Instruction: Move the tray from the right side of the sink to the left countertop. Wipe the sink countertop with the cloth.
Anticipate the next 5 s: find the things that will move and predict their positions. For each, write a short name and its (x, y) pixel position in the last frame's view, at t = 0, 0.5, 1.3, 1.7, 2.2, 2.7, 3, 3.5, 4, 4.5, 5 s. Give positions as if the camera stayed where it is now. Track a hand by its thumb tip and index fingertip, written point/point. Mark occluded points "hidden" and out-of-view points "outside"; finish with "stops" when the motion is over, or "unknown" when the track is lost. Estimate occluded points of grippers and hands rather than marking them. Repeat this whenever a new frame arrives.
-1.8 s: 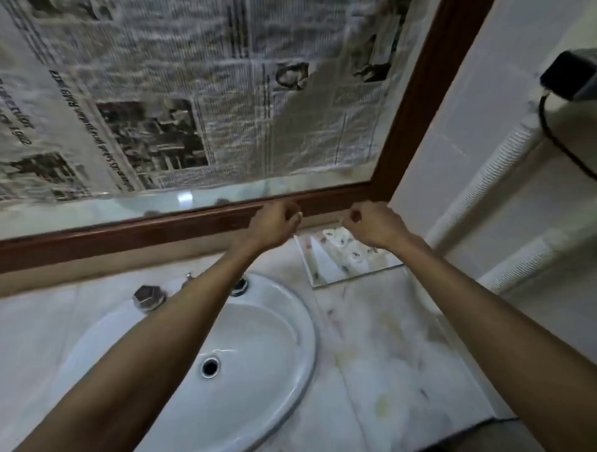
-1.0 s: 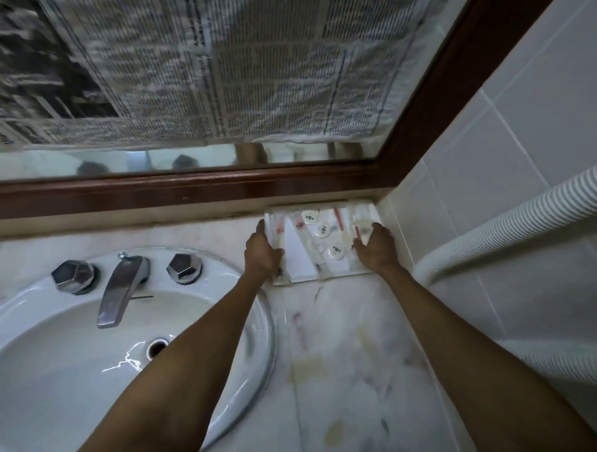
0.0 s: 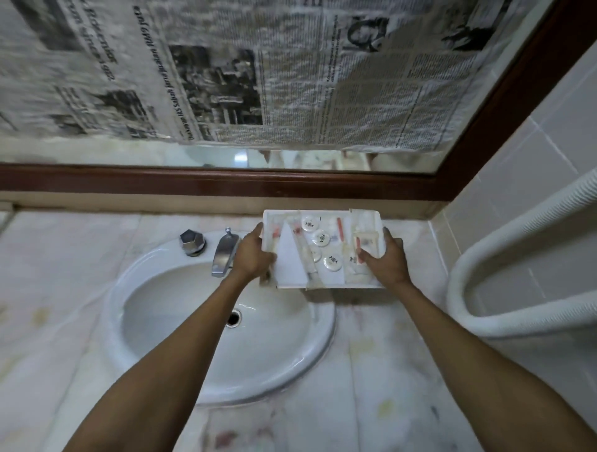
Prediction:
white tray of toiletries: (323, 249) (159, 291) outside outside outside outside outside outside outside outside outside
left hand: (272, 257)/(265, 227) (89, 321)/(68, 282) outside outside outside outside outside outside outside outside outside
right hand: (358, 251)/(380, 232) (199, 284)/(223, 252) outside/(0, 253) outside outside outside outside outside outside outside (33, 242)/(48, 230)

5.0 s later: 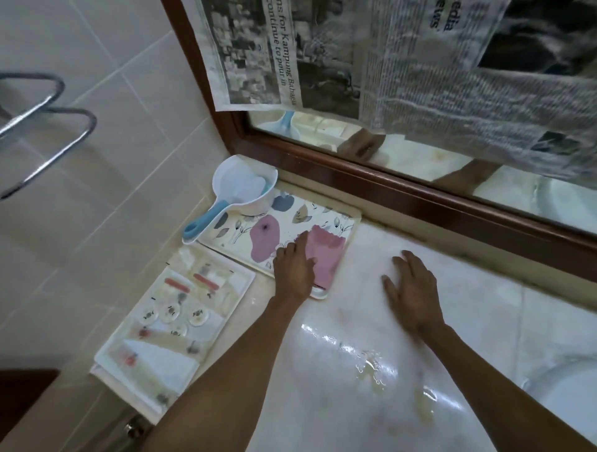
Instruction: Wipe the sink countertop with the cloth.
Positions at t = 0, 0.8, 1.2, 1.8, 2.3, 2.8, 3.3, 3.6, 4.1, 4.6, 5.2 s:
pink cloth: (322, 255) (413, 277) (396, 274) (451, 286) (445, 282) (489, 304) (525, 324) (558, 323) (534, 325) (452, 305) (444, 411)
left hand: (313, 260)/(303, 234) (402, 275)/(404, 239) (413, 296)/(414, 268) (470, 306)/(475, 282) (470, 302)/(461, 278) (505, 321)/(513, 295) (525, 343)/(548, 327) (574, 347)/(590, 327) (558, 348)/(574, 332) (457, 319)/(480, 298) (474, 447)/(473, 404)
right hand: (388, 278)/(398, 262) (480, 319)/(498, 304) (524, 354)/(538, 339) (550, 360)/(558, 348) (551, 362)/(559, 350) outside outside outside outside (557, 401)/(583, 384) (565, 406)/(590, 390)

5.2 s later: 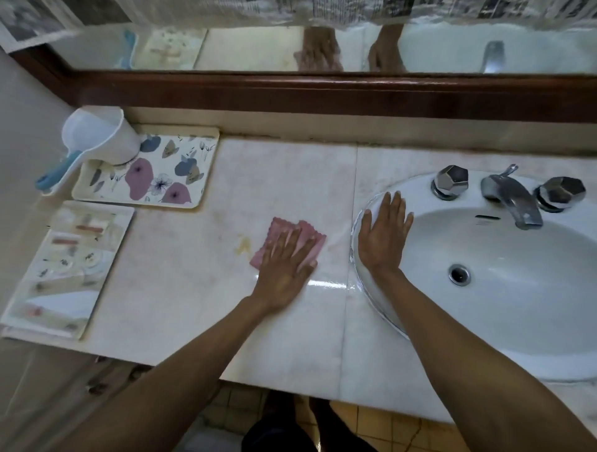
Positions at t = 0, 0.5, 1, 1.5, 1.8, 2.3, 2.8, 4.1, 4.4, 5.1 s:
pink cloth: (288, 245) (319, 238) (320, 239) (270, 193) (233, 251) (239, 261) (221, 265) (232, 306) (239, 293) (134, 318)
left hand: (312, 260)/(315, 236) (341, 257)/(346, 230) (342, 257)/(346, 231) (285, 198)/(298, 183) (252, 265)/(256, 240) (257, 280)/(265, 254) (236, 271)/(246, 247) (247, 325)/(260, 300) (262, 310)/(265, 282) (157, 327)/(160, 300)
right hand: (373, 212)/(392, 198) (374, 217)/(390, 200) (374, 216)/(390, 200) (357, 214)/(361, 193) (300, 230)/(307, 210) (300, 235)/(308, 214) (299, 238)/(308, 216) (310, 260)/(309, 239) (304, 263)/(308, 240) (209, 267)/(218, 242)

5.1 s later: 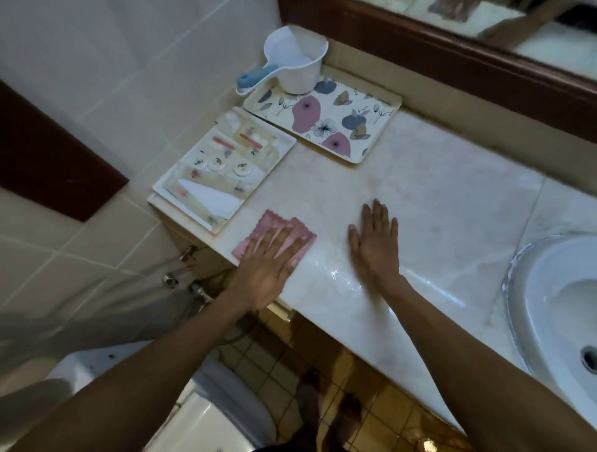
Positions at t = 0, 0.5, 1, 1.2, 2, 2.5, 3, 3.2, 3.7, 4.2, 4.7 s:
pink cloth: (274, 240) (262, 239) (319, 259) (323, 292) (404, 319) (481, 370) (537, 435) outside outside outside outside
left hand: (292, 259)/(300, 235) (282, 258)/(288, 233) (345, 278)/(349, 249) (339, 319)/(357, 293) (430, 331)/(437, 300) (496, 397)/(518, 370) outside/(576, 419) outside outside outside outside
right hand: (356, 227)/(369, 207) (357, 228)/(370, 208) (384, 244)/(389, 223) (415, 268)/(419, 245) (588, 409)/(575, 385) outside outside outside outside outside outside

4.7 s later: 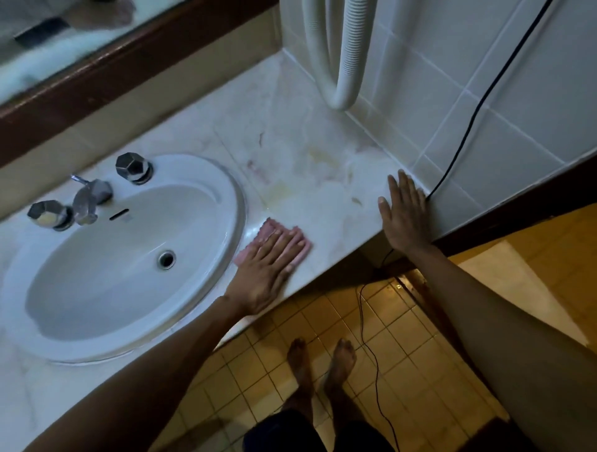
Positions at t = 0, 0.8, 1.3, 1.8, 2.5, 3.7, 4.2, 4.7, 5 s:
pink cloth: (273, 246) (355, 198) (377, 174) (287, 205) (268, 190) (333, 163) (334, 146) (259, 151) (250, 147)
left hand: (288, 268)/(303, 242) (379, 210)/(381, 184) (398, 188)/(409, 166) (302, 218)/(312, 191) (281, 197)/(282, 172) (358, 177)/(362, 152) (355, 157)/(364, 134) (282, 154)/(279, 132) (270, 145)/(261, 123)
right hand: (383, 200)/(391, 179) (417, 215)/(419, 194) (418, 213)/(419, 194) (395, 189)/(398, 175) (370, 185)/(382, 167) (371, 183)/(383, 166) (369, 182)/(381, 166) (321, 163)/(335, 149) (299, 140)/(310, 126)

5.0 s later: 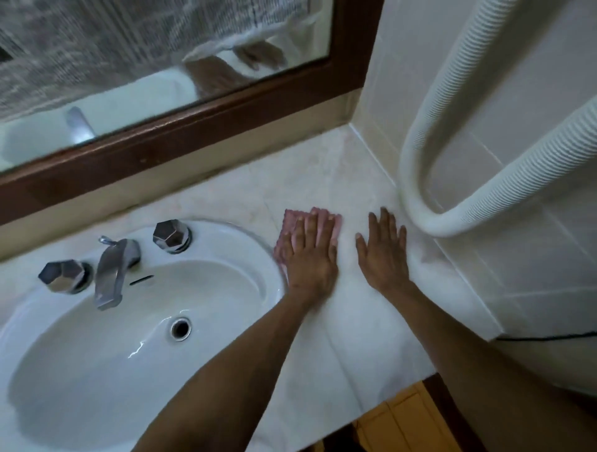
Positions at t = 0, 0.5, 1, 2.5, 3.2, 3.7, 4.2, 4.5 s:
pink cloth: (308, 235) (270, 202) (267, 199) (317, 157) (295, 224) (311, 336) outside outside
left hand: (331, 239)/(326, 212) (293, 198)/(275, 179) (292, 198)/(276, 177) (338, 166)/(348, 150) (318, 230)/(316, 204) (330, 355)/(331, 320) outside/(258, 435) outside
right hand: (362, 236)/(375, 218) (337, 197)/(352, 180) (339, 195)/(354, 178) (345, 201)/(355, 184) (346, 209)/(352, 193) (359, 270)/(361, 248) (314, 364)/(314, 330) (221, 414)/(212, 389)

